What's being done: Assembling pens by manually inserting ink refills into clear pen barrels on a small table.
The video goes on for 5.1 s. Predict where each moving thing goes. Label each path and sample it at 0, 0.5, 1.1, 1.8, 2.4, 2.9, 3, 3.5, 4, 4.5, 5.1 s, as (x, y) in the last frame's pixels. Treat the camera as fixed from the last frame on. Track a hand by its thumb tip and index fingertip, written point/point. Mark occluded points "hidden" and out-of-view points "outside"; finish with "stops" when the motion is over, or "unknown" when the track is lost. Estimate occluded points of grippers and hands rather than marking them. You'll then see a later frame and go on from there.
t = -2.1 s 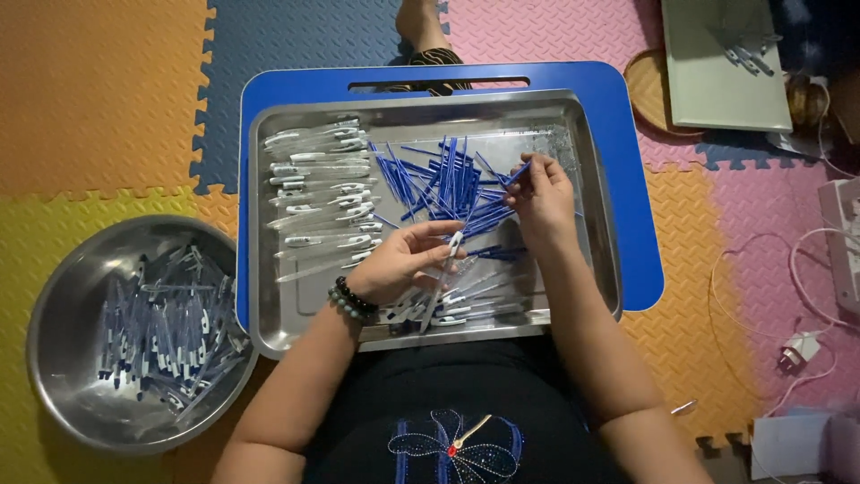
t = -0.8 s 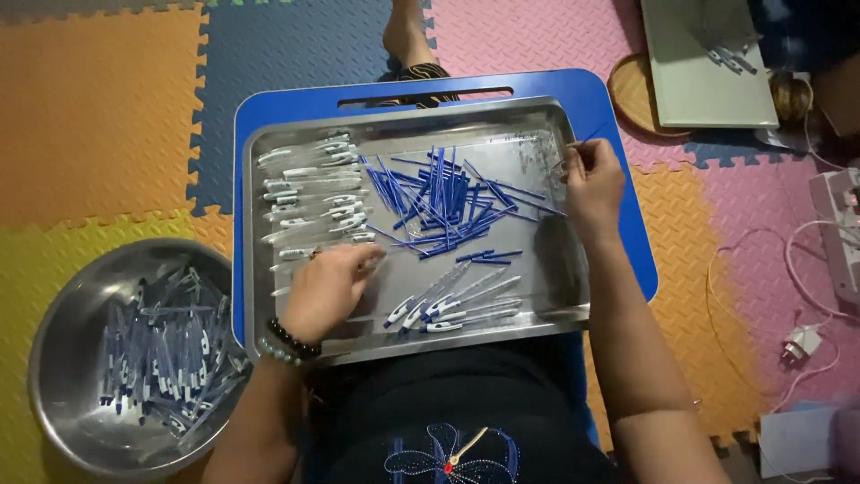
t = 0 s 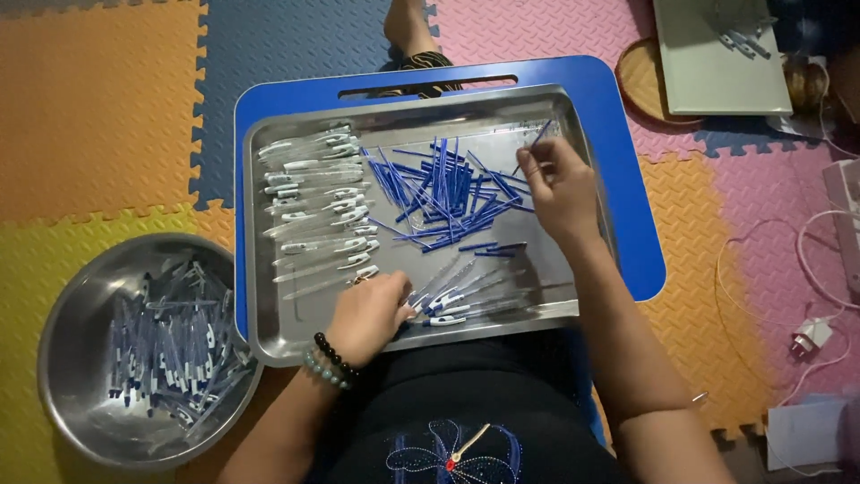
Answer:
clear pen barrel with white clip: (427, 290) (418, 254) (430, 240) (431, 245) (431, 236) (438, 267) (437, 266) (436, 275) (434, 261) (435, 276) (418, 230)
thin blue ink refill: (537, 141) (530, 166) (483, 215) (476, 224) (456, 264) (487, 182) (488, 181) (560, 168) hidden hidden hidden
thin blue ink refill: hidden hidden hidden hidden hidden hidden hidden hidden hidden (463, 213) (571, 139)
left hand: (407, 309)/(401, 299) (422, 258)/(424, 245) (423, 214)/(427, 194) (425, 219)/(429, 201) (425, 217)/(428, 204) (436, 230)/(439, 220) (436, 232)/(441, 222) (442, 240)/(448, 221) (429, 231)/(434, 210) (439, 239)/(445, 222) (421, 232)/(414, 205)
right hand: (520, 155)/(527, 155) (493, 180)/(499, 167) (437, 237)/(440, 225) (434, 236)/(441, 226) (436, 242)/(426, 240) (438, 209)/(446, 215) (441, 209)/(449, 217) (525, 152)/(515, 155) (464, 186)/(457, 188) (473, 186)/(467, 189) (566, 142)/(570, 139)

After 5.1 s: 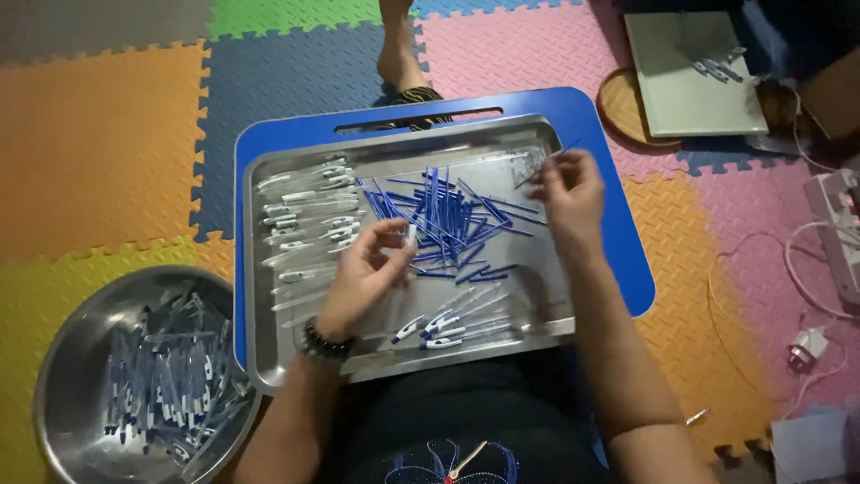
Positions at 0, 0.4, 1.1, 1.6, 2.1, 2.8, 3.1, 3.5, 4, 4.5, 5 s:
clear pen barrel with white clip: (407, 249) (358, 315) (329, 313) (329, 313) hidden hidden hidden hidden hidden hidden hidden
clear pen barrel with white clip: (430, 315) (430, 315) (443, 309) (446, 286) (423, 263) (424, 266) (425, 266) (414, 257) (432, 302) (429, 315) (422, 298)
thin blue ink refill: (551, 160) (573, 165) (578, 165) (523, 182) (472, 231) (471, 241) (458, 254) (462, 219) hidden hidden hidden
left hand: (413, 252)/(406, 227) (371, 317)/(369, 311) (417, 336)/(414, 321) (424, 294)/(427, 281) (409, 235)/(415, 222) (411, 238)/(417, 225) (417, 242)/(418, 228) (405, 240)/(406, 225) (442, 268)/(441, 253) (439, 282)/(447, 257) (423, 264)/(432, 244)
right hand: (546, 163)/(550, 160) (577, 162)/(576, 163) (584, 162)/(580, 160) (486, 199)/(494, 192) (436, 254)/(440, 240) (426, 261)/(429, 249) (428, 259)/(428, 253) (443, 255)/(455, 199) (441, 246)/(445, 251) (507, 195)/(498, 195) (476, 212)/(479, 199)

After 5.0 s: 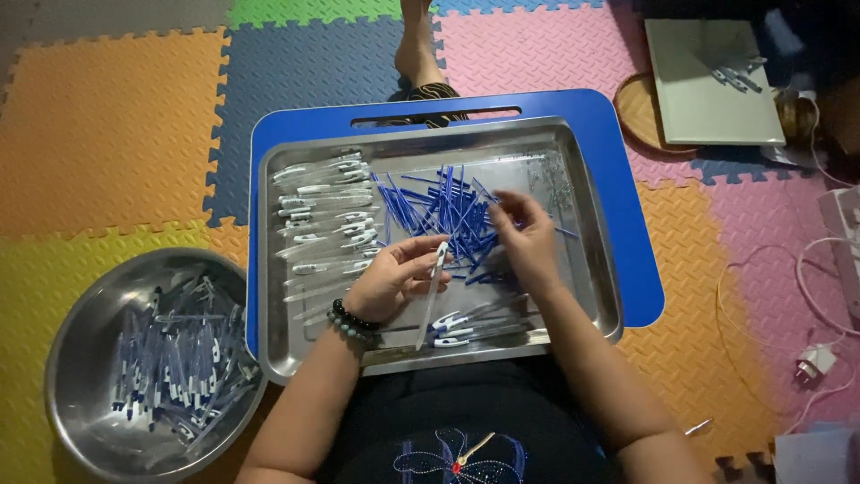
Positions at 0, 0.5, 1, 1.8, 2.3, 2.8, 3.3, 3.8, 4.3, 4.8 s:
clear pen barrel with white clip: (433, 292) (431, 295) (423, 289) (407, 279) (394, 318) (353, 302) hidden hidden hidden hidden
clear pen barrel with white clip: hidden hidden hidden (474, 306) (474, 306) (481, 301) (464, 270) (439, 251) stops
thin blue ink refill: hidden (475, 224) (466, 232) (514, 188) (580, 149) (559, 161) (519, 202) (487, 238) (485, 243) (476, 266)
left hand: (436, 258)/(444, 238) (438, 256)/(444, 245) (439, 255)/(443, 252) (427, 261)/(425, 251) (404, 311)/(404, 302) (444, 310)/(448, 306) (455, 277)/(456, 263) (428, 230)/(433, 216) (433, 235)/(438, 215) (435, 238)/(435, 224)
right hand: (491, 208)/(494, 195) (477, 217)/(469, 222) (462, 234)/(454, 243) (495, 220)/(490, 208) (571, 158)/(569, 157) (521, 175)/(524, 169) (483, 211)/(487, 206) (446, 251)/(452, 241) (447, 253)/(453, 242) (442, 260)/(444, 252)

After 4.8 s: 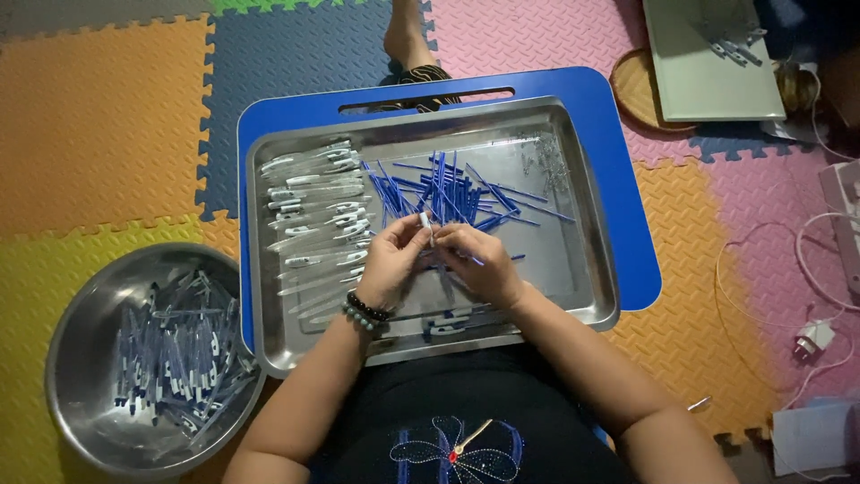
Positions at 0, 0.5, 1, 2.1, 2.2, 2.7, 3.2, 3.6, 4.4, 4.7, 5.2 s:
clear pen barrel with white clip: (433, 246) (441, 284) (441, 301) (428, 293) (423, 287) (420, 276) (364, 307) (365, 305) hidden hidden hidden
thin blue ink refill: (468, 255) (486, 222) (567, 197) hidden hidden hidden hidden hidden hidden hidden hidden
left hand: (426, 229)/(427, 214) (444, 248)/(448, 236) (449, 267)/(460, 246) (436, 251)/(448, 237) (434, 246)/(444, 235) (425, 242)/(436, 230) (364, 254)/(378, 227) (388, 296)/(402, 277) (378, 299)/(356, 251) (383, 303)/(362, 256) (390, 300)/(373, 254)
right hand: (434, 250)/(435, 243) (446, 231)/(446, 231) (535, 175)/(526, 181) (490, 195)/(485, 207) (474, 205)/(476, 212) (460, 219)/(449, 211) (465, 210)/(467, 208) (456, 213)/(465, 210) (497, 192)/(498, 185) (426, 253)/(425, 243) (439, 236)/(444, 233)

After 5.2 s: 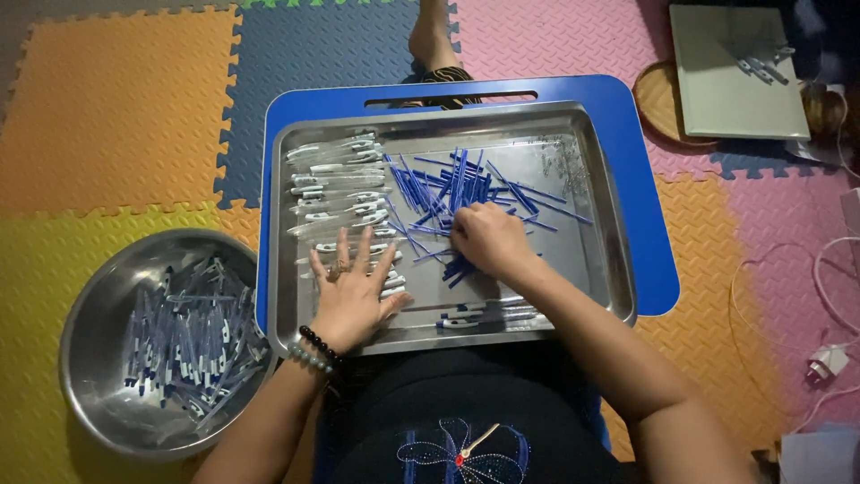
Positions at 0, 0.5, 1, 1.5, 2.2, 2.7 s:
clear pen barrel with white clip: (494, 304) (494, 304) (500, 301) (459, 239) (456, 252) (462, 257)
thin blue ink refill: hidden hidden hidden (526, 172) (514, 202) (495, 211)
left hand: (406, 295)/(391, 249) (419, 293)/(402, 244) (464, 305)/(462, 297) (467, 219)/(472, 208) (458, 231)/(460, 214) (465, 241)/(463, 219)
right hand: (458, 235)/(463, 232) (460, 227)/(466, 224) (496, 205)/(494, 193) (508, 193)/(501, 193) (482, 223)/(485, 221) (480, 225)/(482, 222)

